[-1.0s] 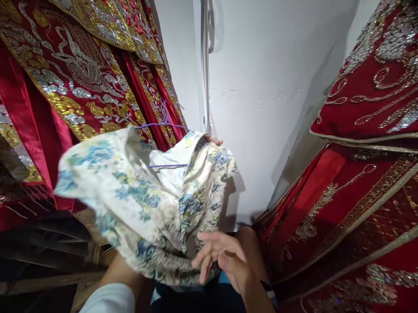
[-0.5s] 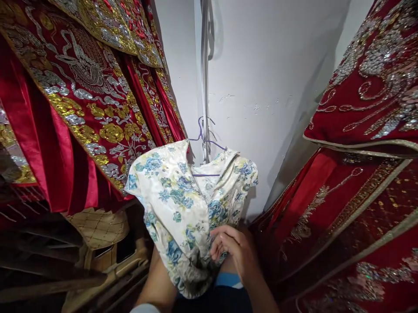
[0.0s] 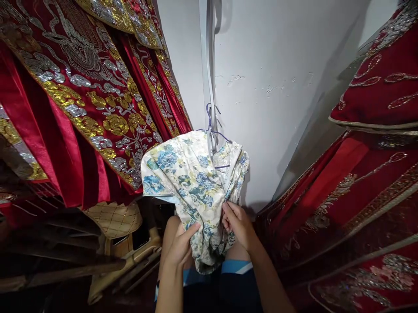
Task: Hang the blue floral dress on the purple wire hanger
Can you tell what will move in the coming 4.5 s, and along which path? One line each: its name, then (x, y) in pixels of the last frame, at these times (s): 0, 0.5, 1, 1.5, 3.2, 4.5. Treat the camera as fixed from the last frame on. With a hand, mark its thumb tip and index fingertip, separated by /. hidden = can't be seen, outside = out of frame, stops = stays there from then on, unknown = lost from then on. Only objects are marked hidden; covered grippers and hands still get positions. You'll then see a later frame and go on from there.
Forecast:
blue floral dress: (199, 193) (208, 194) (209, 186) (209, 185) (221, 184) (230, 240)
purple wire hanger: (212, 146) (211, 147) (212, 148) (212, 136) (202, 146) (214, 146)
right hand: (221, 204)/(225, 219) (230, 212)/(234, 227) (221, 215)/(219, 226) (214, 148)/(211, 154) (225, 198)/(227, 209) (259, 217)/(259, 215)

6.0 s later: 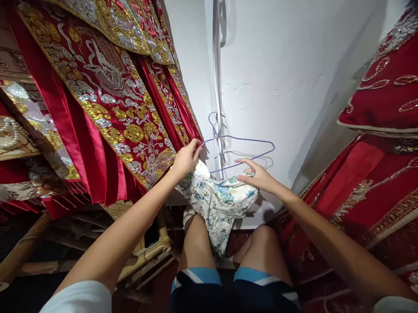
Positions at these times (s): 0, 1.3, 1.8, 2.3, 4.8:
blue floral dress: (217, 202) (230, 185) (198, 234) (186, 256) (218, 198)
purple wire hanger: (223, 154) (216, 141) (169, 196) (169, 223) (225, 153)
left hand: (201, 148)/(201, 146) (186, 164)/(185, 171) (186, 178)/(187, 180) (201, 209)/(195, 220) (205, 224)/(195, 212)
right hand: (238, 177)/(237, 164) (276, 138)/(264, 140) (224, 203)/(215, 199) (230, 198)/(219, 197) (232, 216)/(239, 232)

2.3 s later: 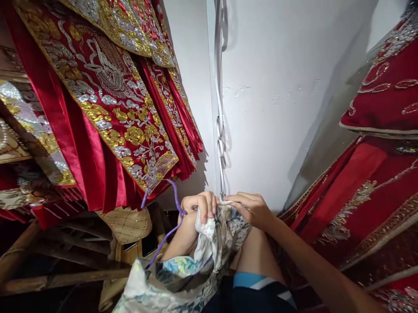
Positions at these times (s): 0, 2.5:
blue floral dress: (193, 265) (221, 201)
purple wire hanger: (178, 230) (228, 154)
left hand: (210, 214)/(200, 225) (208, 229)/(197, 217)
right hand: (235, 201)/(223, 200) (237, 220)/(244, 236)

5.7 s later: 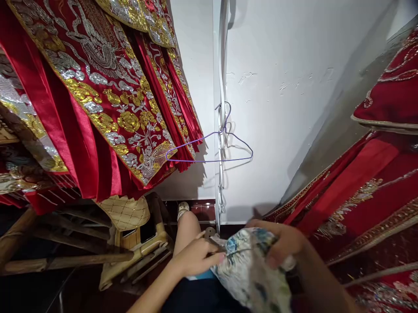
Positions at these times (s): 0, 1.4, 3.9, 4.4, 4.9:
blue floral dress: (250, 268) (224, 203) hidden (216, 198) (211, 198)
purple wire hanger: (214, 145) (240, 148) hidden hidden (225, 146)
left hand: (226, 254)/(213, 265) (204, 139)/(202, 149) unknown
right hand: (272, 275)/(258, 259) (253, 170)/(254, 176) (260, 221)/(256, 184) (253, 224)/(242, 213) (230, 212)/(228, 213)

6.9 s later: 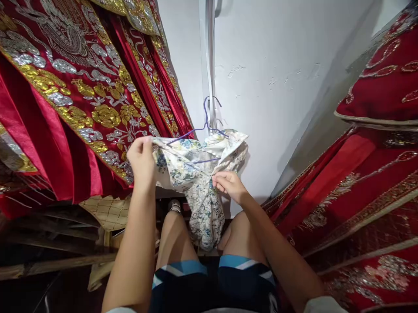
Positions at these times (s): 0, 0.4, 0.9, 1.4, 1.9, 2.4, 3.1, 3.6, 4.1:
blue floral dress: (204, 181) (220, 182) (225, 201) (220, 240) (216, 219) (205, 197) (220, 193) (214, 191) (209, 190)
purple wire hanger: (206, 142) (209, 145) (194, 142) (204, 145) (204, 145) (211, 145) (214, 136) (212, 136) (209, 135)
left hand: (151, 139)/(155, 141) (180, 188)/(180, 184) (203, 198)/(205, 204) (235, 225)/(229, 195) (194, 235)/(184, 238) (167, 186)/(167, 192) (189, 151)/(191, 147) unknown
right hand: (212, 177)/(214, 186) (228, 199)/(231, 211) (237, 217)/(245, 232) (226, 211)/(212, 215) (228, 181)/(223, 175) (228, 160)/(237, 167) (257, 143)/(260, 137) unknown

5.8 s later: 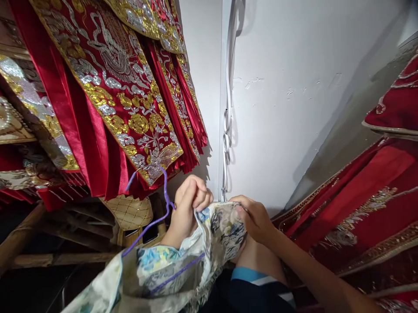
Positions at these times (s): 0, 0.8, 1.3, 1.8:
blue floral dress: (180, 265) (172, 264) (217, 186) (221, 192)
purple wire hanger: (167, 239) (187, 221) (237, 140) (230, 151)
left hand: (198, 181)/(204, 195) (229, 181)/(225, 178) (202, 212)/(203, 203) (220, 231)/(216, 221)
right hand: (236, 208)/(227, 205) (239, 229)/(225, 199) (267, 166)/(269, 152) (240, 214)/(236, 216)

